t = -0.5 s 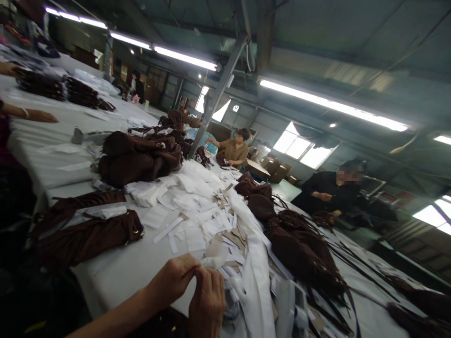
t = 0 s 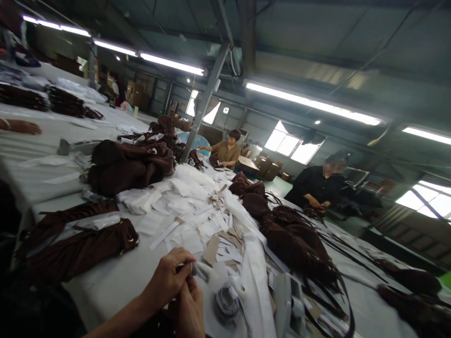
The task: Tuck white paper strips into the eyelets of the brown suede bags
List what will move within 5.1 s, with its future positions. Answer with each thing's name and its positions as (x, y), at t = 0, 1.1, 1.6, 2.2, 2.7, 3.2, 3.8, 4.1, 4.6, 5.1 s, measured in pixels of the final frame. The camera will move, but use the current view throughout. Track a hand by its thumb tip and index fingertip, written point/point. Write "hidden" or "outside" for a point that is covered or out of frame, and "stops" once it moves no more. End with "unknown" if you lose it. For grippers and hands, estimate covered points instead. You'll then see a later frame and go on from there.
brown suede bag strap: hidden (183, 283) (175, 281) (174, 274) (160, 281) (155, 289) (162, 278) (161, 276) (166, 268) (188, 266)
clear plastic strap sleeve: (200, 270) (193, 261) (186, 263) (187, 265) (186, 271) (180, 273) (179, 273) (174, 268) (180, 255) (201, 258)
left hand: (190, 262)/(196, 263) (183, 272)/(185, 279) (177, 271)/(175, 276) (174, 270)/(173, 273) (147, 294)/(151, 297) (150, 290)/(150, 291) (156, 278)/(152, 289) (153, 275)/(149, 292) (148, 288)/(145, 298) (169, 278)/(172, 288)

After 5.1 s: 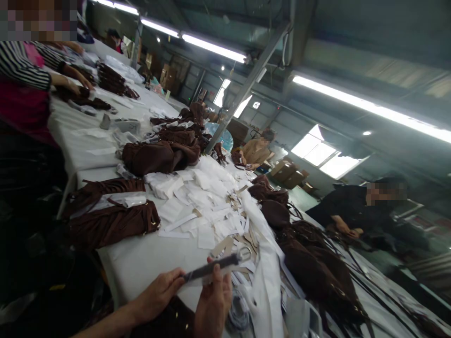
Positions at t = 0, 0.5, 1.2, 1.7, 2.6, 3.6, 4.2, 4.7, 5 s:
brown suede bag strap: (207, 269) (210, 292) (217, 308) (237, 319) (207, 277) (197, 274) (198, 283) (203, 288) (195, 269)
clear plastic strap sleeve: (221, 265) (223, 294) (229, 310) (239, 320) (213, 275) (197, 275) (200, 282) (204, 287) (196, 268)
left hand: (187, 276)/(187, 285) (176, 291)/(179, 286) (186, 283)/(189, 264) (225, 313)/(211, 317) (198, 282)/(187, 294) (196, 270)/(194, 272) (203, 291)/(206, 290) (200, 294)/(200, 297) (196, 273)/(198, 273)
right hand: (217, 264)/(217, 257) (240, 286)/(238, 278) (266, 308)/(255, 294) (264, 309)/(255, 292) unknown

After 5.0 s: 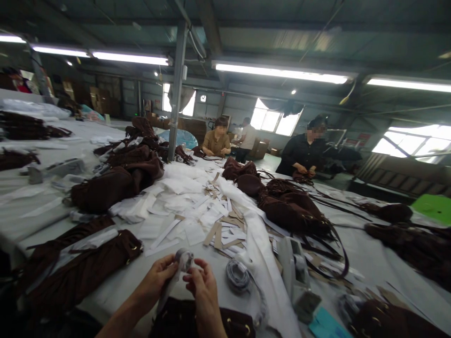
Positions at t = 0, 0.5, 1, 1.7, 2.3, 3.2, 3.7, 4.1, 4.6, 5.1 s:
brown suede bag strap: (183, 261) (186, 263) (187, 263) (190, 270) (190, 272) (199, 279) (194, 276) (191, 282) (196, 282) (195, 280)
clear plastic strap sleeve: (184, 260) (187, 262) (188, 262) (191, 270) (191, 272) (200, 278) (194, 277) stops
left hand: (183, 263)/(188, 263) (187, 265)/(193, 262) (187, 267)/(194, 262) (186, 272)/(194, 270) (188, 275)/(191, 270) (199, 277)/(198, 285) (193, 271)/(191, 278) (196, 274)/(192, 282) (194, 279)/(191, 288) (195, 279)/(193, 285)
right hand: (193, 264)/(191, 261) (189, 270)/(187, 263) (189, 271)/(184, 267) (193, 280)/(186, 280) (192, 280)/(187, 289) (200, 272)/(195, 284) (194, 281)/(190, 280) (198, 281)/(193, 278) (194, 287)/(193, 273) (196, 278)/(195, 268)

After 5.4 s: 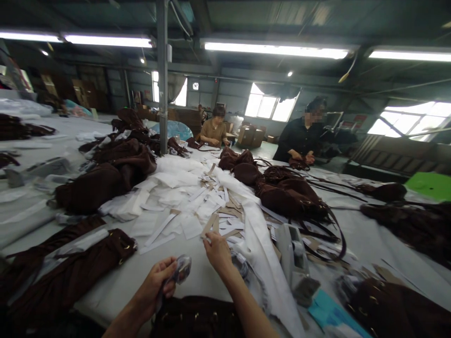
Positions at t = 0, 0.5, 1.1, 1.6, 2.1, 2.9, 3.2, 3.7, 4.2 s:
white and tan paper strip: (215, 224) (215, 224) (217, 225) (257, 270) (245, 249) (190, 271) (189, 273) (186, 272) (185, 275)
right hand: (205, 239)/(203, 236) (208, 233)/(204, 232) (224, 238)/(219, 239) (276, 287)/(274, 279) (251, 258)/(251, 259) (203, 279)/(196, 282) (202, 287)/(192, 288) (198, 280)/(192, 282) (192, 280)/(190, 284)

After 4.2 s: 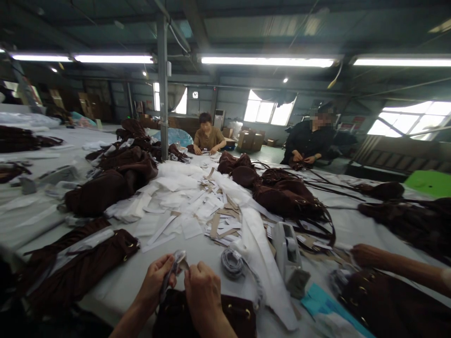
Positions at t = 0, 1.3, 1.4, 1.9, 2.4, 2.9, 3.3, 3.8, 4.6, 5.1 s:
brown suede bag strap: (178, 261) (186, 265) (187, 266) (188, 269) (191, 270) (191, 270) (192, 272) (188, 266) (181, 277) (183, 276)
clear plastic strap sleeve: (178, 260) (187, 264) (187, 265) (189, 269) (192, 269) (192, 270) (192, 271) (189, 266) (181, 277) (183, 276)
white and tan paper strip: (184, 266) (184, 255) (185, 256) (183, 256) (186, 257) (186, 259) (187, 260) stops
left hand: (177, 255)/(179, 263) (184, 262)/(179, 243) (183, 261)/(180, 244) (187, 267)/(188, 269) (189, 266)/(190, 272) (191, 265)/(193, 268) (193, 268)/(194, 271) (188, 262)/(189, 266) (190, 269)/(193, 273) (188, 270)/(193, 272)
right hand: (190, 270)/(189, 274) (195, 266)/(189, 273) (194, 267)/(188, 272) (194, 268)/(188, 277) (192, 270)/(189, 282) (191, 275)/(189, 288) (191, 275)/(191, 289) (203, 286)/(196, 281) (187, 265)/(187, 270) (189, 263)/(195, 267)

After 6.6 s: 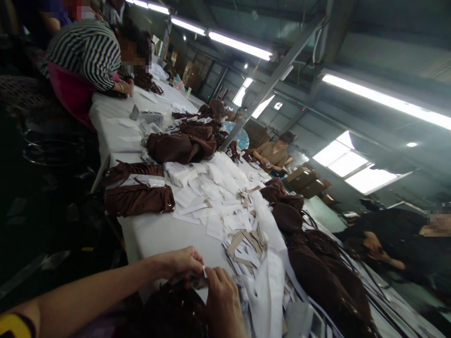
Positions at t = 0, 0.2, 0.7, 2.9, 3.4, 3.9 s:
brown suede bag strap: (198, 276) (197, 275) (202, 264) (197, 264) (198, 262) (201, 262)
clear plastic strap sleeve: (198, 276) (198, 275) (202, 264) (198, 265) (199, 263) (202, 262)
white and tan paper strip: (204, 271) (204, 271) (207, 266) (201, 265) (201, 263) (205, 261)
left hand: (207, 270)/(202, 274) (208, 263)/(200, 270) (209, 257)/(205, 259) (203, 257)/(197, 262) (204, 257)/(198, 262) (207, 256)/(201, 262)
right hand: (214, 283)/(203, 273) (212, 286)/(202, 269) (208, 277)/(204, 281) outside outside unknown

